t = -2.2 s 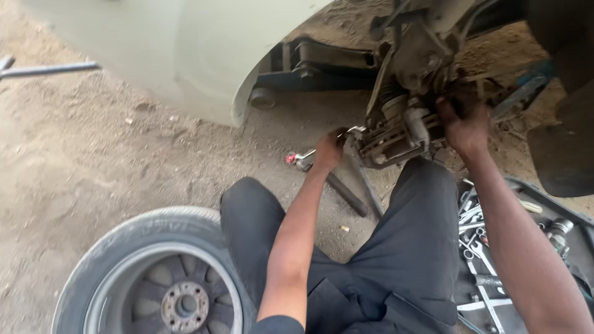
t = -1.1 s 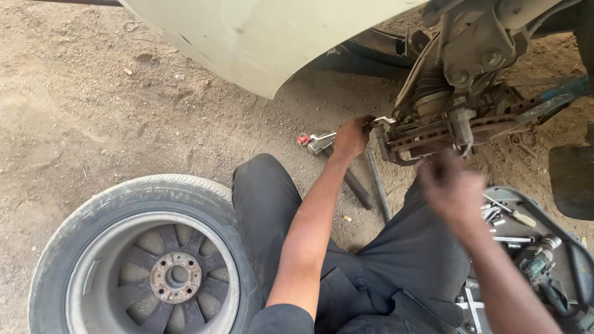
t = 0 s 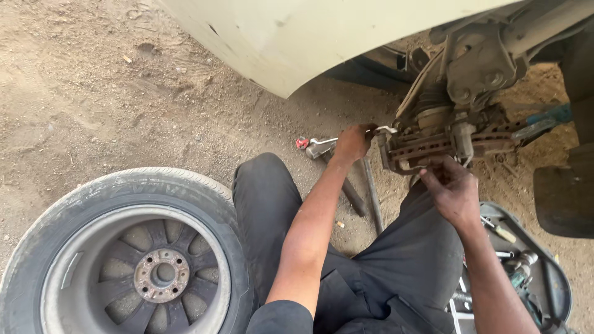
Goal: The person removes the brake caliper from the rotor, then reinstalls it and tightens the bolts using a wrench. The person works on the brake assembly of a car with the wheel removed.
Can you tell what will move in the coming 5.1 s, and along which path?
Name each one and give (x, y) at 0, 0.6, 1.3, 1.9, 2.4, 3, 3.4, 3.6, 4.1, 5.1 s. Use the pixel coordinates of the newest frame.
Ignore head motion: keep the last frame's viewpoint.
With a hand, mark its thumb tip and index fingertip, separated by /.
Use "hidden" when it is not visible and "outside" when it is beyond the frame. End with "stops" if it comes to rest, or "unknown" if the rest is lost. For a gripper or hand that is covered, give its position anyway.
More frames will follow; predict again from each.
silver offset ring wrench: (351, 137) (354, 117) (399, 113) (346, 128) (350, 118) (398, 102) (418, 94) (393, 101) (357, 135) (369, 116)
left hand: (371, 132)/(377, 125) (380, 122)/(379, 130) (421, 118)/(413, 129) (370, 130)/(361, 133) (374, 115)/(378, 115) (391, 116)/(404, 107) (408, 106)/(404, 103) (405, 114)/(404, 112) (375, 132)/(368, 137) (380, 127)/(392, 128)
right hand: (424, 170)/(427, 164) (422, 215)/(420, 207) (409, 214)/(414, 208) (406, 215)/(410, 208) (405, 216)/(411, 208) (409, 216)/(414, 205) (410, 215)/(414, 205) (410, 216)/(415, 206) (417, 131)/(412, 127) (373, 115)/(375, 115)

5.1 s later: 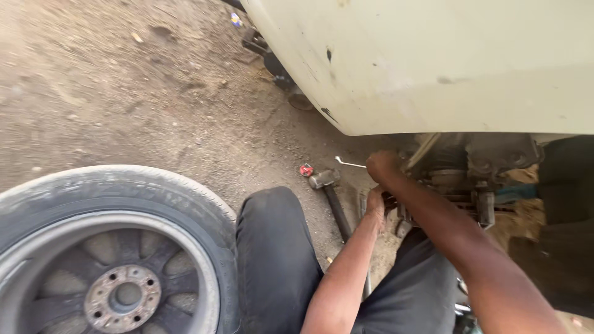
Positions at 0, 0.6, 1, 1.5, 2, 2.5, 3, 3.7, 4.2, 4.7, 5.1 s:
silver offset ring wrench: (373, 168) (416, 161) (452, 155) (474, 164) (383, 173) (374, 166) (472, 169) (426, 165) (396, 162) (460, 171) (457, 167)
left hand: (385, 183)/(394, 187) (404, 182)/(416, 174) (407, 172)/(416, 184) (407, 172)/(418, 180) (402, 174)/(420, 181) (400, 180)/(416, 187) (402, 179)/(419, 186) (402, 175)/(415, 182) (396, 177)/(411, 184) (397, 175)/(416, 181) (398, 175)/(419, 183)
right hand: (375, 168)/(376, 168) (421, 161)/(422, 160) (433, 169)/(432, 170) (472, 160)/(500, 150) (379, 174)/(380, 171) (343, 172)/(349, 169) (499, 157)/(489, 154) (413, 146)/(416, 155) (364, 148)/(366, 156) (519, 152)/(488, 164) (519, 136)/(493, 149)

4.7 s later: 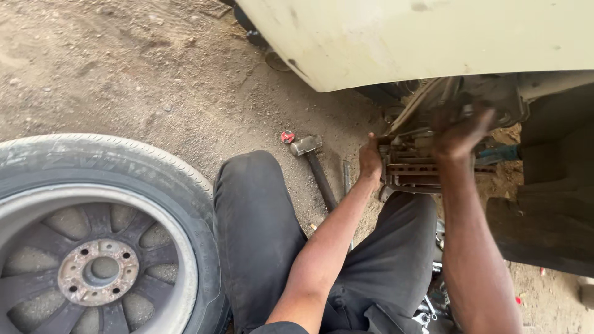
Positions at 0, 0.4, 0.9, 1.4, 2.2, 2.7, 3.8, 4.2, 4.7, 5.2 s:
silver offset ring wrench: (431, 127) (427, 123) (446, 126) (446, 127) hidden hidden hidden hidden hidden hidden
rusty brake rotor with caliper bracket: (434, 173) (434, 173) (434, 173) (434, 173) (434, 173) (434, 173) (411, 190) (424, 190) (443, 189) (455, 196)
left hand: (370, 136)/(389, 141) (370, 136)/(391, 143) (373, 138)/(391, 146) (374, 136)/(390, 151) (375, 138)/(386, 147) (466, 111)/(459, 110) (411, 144)/(401, 152) (402, 140)/(392, 151) (409, 117)/(402, 137) (424, 109)/(427, 112)
right hand: (487, 102)/(457, 117) (488, 86)/(462, 101) (527, 100)/(484, 123) (517, 84)/(483, 106) (470, 99)/(468, 92) (476, 120)/(473, 109) (412, 174)/(418, 163) (430, 174)/(438, 161) (469, 171)/(469, 167) (469, 179)/(474, 166)

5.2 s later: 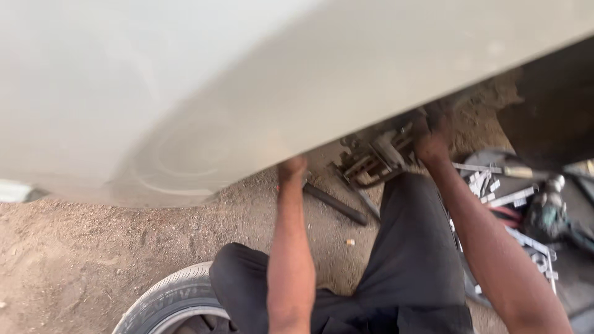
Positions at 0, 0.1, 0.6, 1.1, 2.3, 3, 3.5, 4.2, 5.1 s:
silver offset ring wrench: hidden hidden (361, 107) hidden hidden (337, 119) hidden hidden (341, 125)
left hand: (287, 121)/(302, 113) (287, 118)/(302, 116) (338, 82)/(345, 112) (394, 41)/(401, 49) (361, 100)/(369, 122) (324, 118)/(315, 110) (363, 133)/(354, 131) (336, 159)/(319, 146) (336, 131)/(317, 110)
right hand: (419, 112)/(420, 92) (417, 114)/(417, 96) (414, 115)/(409, 103) (415, 116)/(411, 106) (381, 125)/(405, 102) (302, 136)/(318, 110) (314, 143)/(302, 139) (342, 165)/(317, 151) (295, 148)/(294, 126)

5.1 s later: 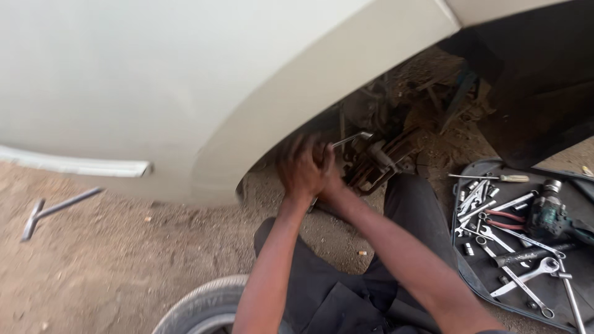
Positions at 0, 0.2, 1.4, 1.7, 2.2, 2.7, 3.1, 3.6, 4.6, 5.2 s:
silver offset ring wrench: (334, 145) (332, 141) (363, 122) (354, 131) (337, 151) (333, 155) (331, 157) (326, 147) (323, 151) (452, 233)
rusty brake rotor with caliper bracket: (386, 161) (386, 161) (386, 161) (386, 161) (386, 161) (386, 161) (386, 161) (386, 161) (386, 161) (403, 145)
left hand: (329, 147)/(313, 132) (315, 153)/(289, 129) (262, 271)/(254, 273) (261, 271)/(254, 273) (260, 272)/(253, 273) (271, 232)/(257, 222) (339, 147)/(323, 152) (334, 143)/(315, 149) (343, 185)/(325, 185) (362, 180)/(337, 167)
right hand: (298, 168)/(297, 150) (302, 158)/(308, 147) (349, 110)/(348, 118) (343, 117)/(341, 124) (321, 141)/(327, 151) (319, 151)/(321, 143) (332, 158)/(338, 143) (366, 139)/(370, 131) (286, 165)/(292, 161) (470, 258)/(474, 259)

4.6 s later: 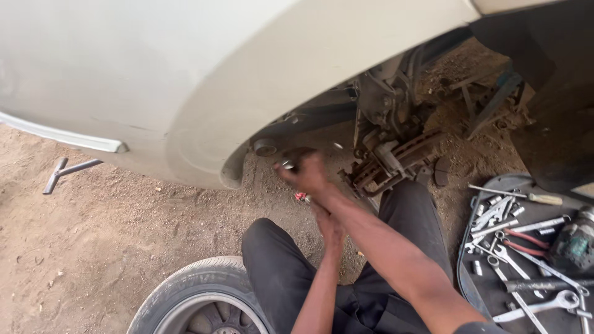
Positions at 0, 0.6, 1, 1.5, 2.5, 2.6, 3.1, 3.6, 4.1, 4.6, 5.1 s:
silver offset ring wrench: (311, 157) (445, 251) (516, 302) stops
dark curved brake pad: (422, 176) (422, 176) (422, 176) (424, 176) (386, 202) (382, 202) (387, 197) (391, 198) (386, 197) (385, 197) (397, 198)
left hand: (334, 191)/(319, 188) (354, 188)/(332, 171) (340, 190)/(325, 175) (335, 189)/(324, 171) (352, 198)/(344, 174) (355, 203)/(346, 175) (367, 205)/(346, 174) (365, 206)/(347, 175) (362, 205)/(332, 169) (363, 204)/(333, 168) (370, 204)/(353, 175)
right hand: (274, 167)/(281, 163) (464, 280)/(470, 280) (424, 223)/(439, 213) (405, 186)/(410, 182) (362, 204)/(383, 195) (361, 205)/(385, 192) (371, 199)/(394, 183) (372, 195)/(391, 186) (376, 199)/(390, 191) (381, 193)/(392, 190) (379, 190)/(394, 190)

